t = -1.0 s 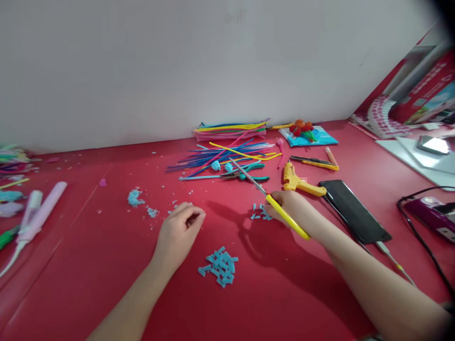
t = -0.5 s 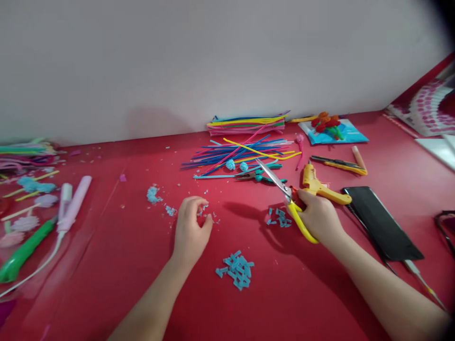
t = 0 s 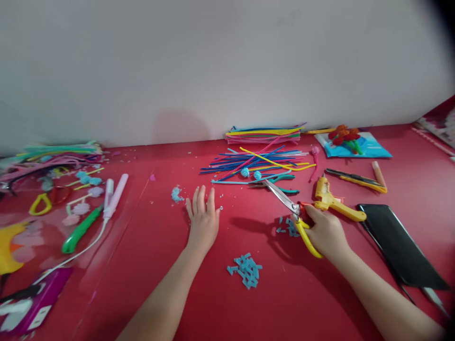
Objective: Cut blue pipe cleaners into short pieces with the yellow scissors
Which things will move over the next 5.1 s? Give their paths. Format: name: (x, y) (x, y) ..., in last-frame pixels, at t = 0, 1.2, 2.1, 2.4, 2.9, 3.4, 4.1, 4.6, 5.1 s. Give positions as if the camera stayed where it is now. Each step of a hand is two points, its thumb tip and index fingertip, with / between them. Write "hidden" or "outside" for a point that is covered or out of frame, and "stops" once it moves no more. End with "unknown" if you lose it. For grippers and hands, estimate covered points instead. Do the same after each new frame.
yellow-handled scissors: (298, 212) (287, 217) (265, 229) (264, 226) (279, 238) (276, 234) (278, 243) (275, 246) (274, 247)
short blue pipe cleaner piece: hidden hidden hidden hidden hidden (249, 231) (245, 219) (242, 221) (240, 222)
left hand: (221, 211)/(217, 192) (262, 254)/(263, 255) (262, 246)/(255, 239) (260, 242)/(254, 235) (270, 252)/(266, 246) (251, 237)/(250, 234) (247, 226)/(247, 225) (244, 228)/(243, 226) (243, 229)/(241, 227)
right hand: (298, 222)/(304, 221) (290, 227)/(291, 221) (266, 244)/(268, 246) (262, 241)/(268, 243) (275, 249)/(279, 252) (276, 249)/(285, 243) (279, 255)/(292, 251) (277, 258)/(288, 255) (276, 259)/(286, 255)

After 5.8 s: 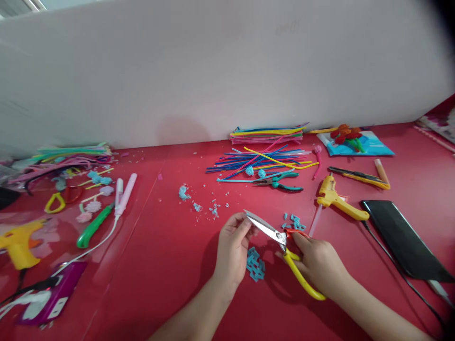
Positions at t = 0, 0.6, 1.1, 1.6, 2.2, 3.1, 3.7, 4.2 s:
yellow-handled scissors: (283, 242) (282, 234) (300, 224) (290, 235) (282, 243) (283, 243) (283, 243) (288, 231)
short blue pipe cleaner piece: (248, 216) (255, 218) (282, 241) (266, 229) (249, 216) (249, 215) (249, 215) (254, 216)
left hand: (250, 222)/(250, 222) (256, 224)/(258, 224) (283, 245)/(285, 249) (278, 245)/(279, 248) (251, 221)/(252, 222) stops
right hand: (283, 254)/(294, 249) (285, 245)/(293, 242) (285, 240)/(284, 244) (283, 243)/(290, 245) (284, 254)/(292, 248) (282, 255)/(294, 253) (283, 254)/(296, 254) (286, 241)/(295, 240)

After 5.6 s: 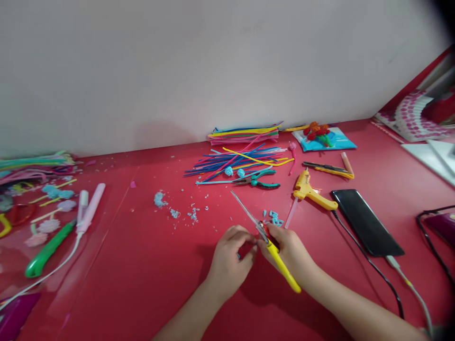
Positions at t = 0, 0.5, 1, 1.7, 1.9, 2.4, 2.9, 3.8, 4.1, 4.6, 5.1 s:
yellow-handled scissors: (265, 239) (263, 233) (261, 235) (259, 239) (258, 238) (261, 238) (261, 240) (261, 240) (260, 239) (260, 240) (263, 228)
short blue pipe cleaner piece: hidden (251, 234) (224, 218) (225, 217) (226, 218) (225, 216) stops
left hand: (252, 248)/(257, 245) (248, 239)/(250, 241) (228, 225)/(227, 223) (225, 222)/(226, 222) (228, 224)/(229, 223) (225, 221)/(226, 220) stops
right hand: (263, 245)/(269, 246) (262, 243)/(271, 242) (263, 247)/(272, 239) (259, 252)/(271, 246) (258, 252)/(271, 247) (262, 254)/(272, 246) (261, 254)/(273, 249) (262, 253)/(272, 248) (261, 253)/(271, 248) (260, 254)/(272, 250) (266, 241)/(273, 236)

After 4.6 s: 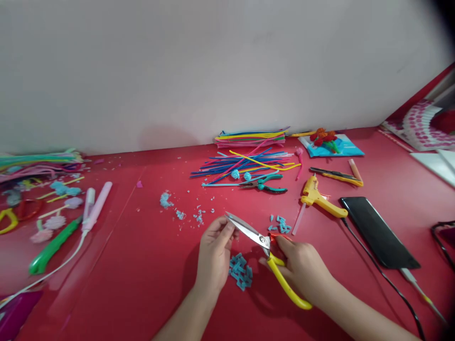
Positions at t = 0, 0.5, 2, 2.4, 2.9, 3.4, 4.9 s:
yellow-handled scissors: (267, 245) (271, 233) (275, 221) (273, 222) (270, 226) (270, 223) (272, 245)
short blue pipe cleaner piece: (230, 218) (231, 219) (261, 238) (258, 238) (260, 241) (242, 223) (234, 220)
left hand: (232, 225)/(233, 223) (232, 224)/(232, 222) (260, 242)/(264, 246) (259, 242)/(257, 245) (263, 246)/(259, 246) (244, 230)/(241, 226) (235, 226)/(236, 223)
right hand: (267, 260)/(280, 257) (274, 247)/(282, 242) (265, 237)/(267, 242) (266, 239)/(266, 242) (267, 242)/(266, 244) (270, 241)/(280, 236) (272, 259)/(285, 255)

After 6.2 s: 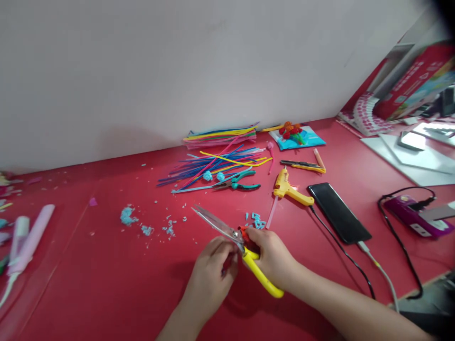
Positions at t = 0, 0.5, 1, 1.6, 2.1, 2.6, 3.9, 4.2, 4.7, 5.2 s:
yellow-handled scissors: (241, 242) (253, 215) (257, 216) (254, 219) (250, 229) (253, 227) (236, 247) (246, 234) (248, 246) (248, 248)
short blue pipe cleaner piece: hidden hidden hidden hidden hidden (220, 255) (231, 252) (208, 235) (201, 235) (201, 237)
left hand: (234, 259)/(241, 252) (211, 235)/(211, 241) (199, 227)/(194, 215) (193, 222)/(193, 208) (213, 263)/(214, 266) (219, 258)/(219, 261) (229, 256)/(230, 258) (209, 240)/(210, 241) (203, 243)/(203, 241) (203, 244)/(204, 242)
right hand: (243, 254)/(251, 253) (259, 224)/(264, 222) (266, 227)/(268, 223) (262, 231)/(264, 224) (259, 241)/(258, 227) (251, 243)/(256, 241) (239, 259)/(248, 258) (249, 250)/(255, 237) (253, 263)/(261, 255) (251, 262)/(259, 255)

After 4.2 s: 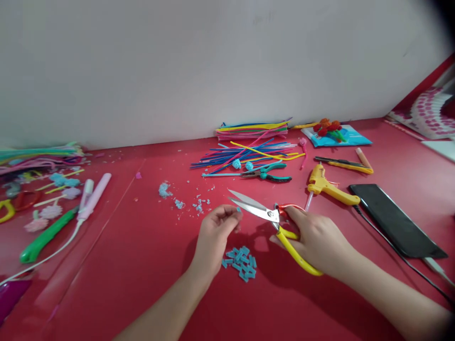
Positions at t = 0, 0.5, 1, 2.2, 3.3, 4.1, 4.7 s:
yellow-handled scissors: (276, 219) (277, 232) (277, 233) (277, 231) (283, 217) (277, 228) (274, 232)
short blue pipe cleaner piece: (239, 209) (234, 206) (234, 207) (232, 208) (271, 240) (234, 206) (233, 207)
left hand: (239, 214)/(240, 216) (235, 213)/(236, 212) (235, 214)/(236, 212) (236, 214)/(236, 211) (272, 242)/(271, 245) (235, 212)/(235, 210) (234, 213)/(236, 214)
right hand: (280, 234)/(286, 223) (282, 250)/(292, 243) (280, 249)/(290, 242) (280, 244)/(294, 243) (276, 236)/(278, 241) (277, 243)/(290, 237) (277, 247)/(291, 242)

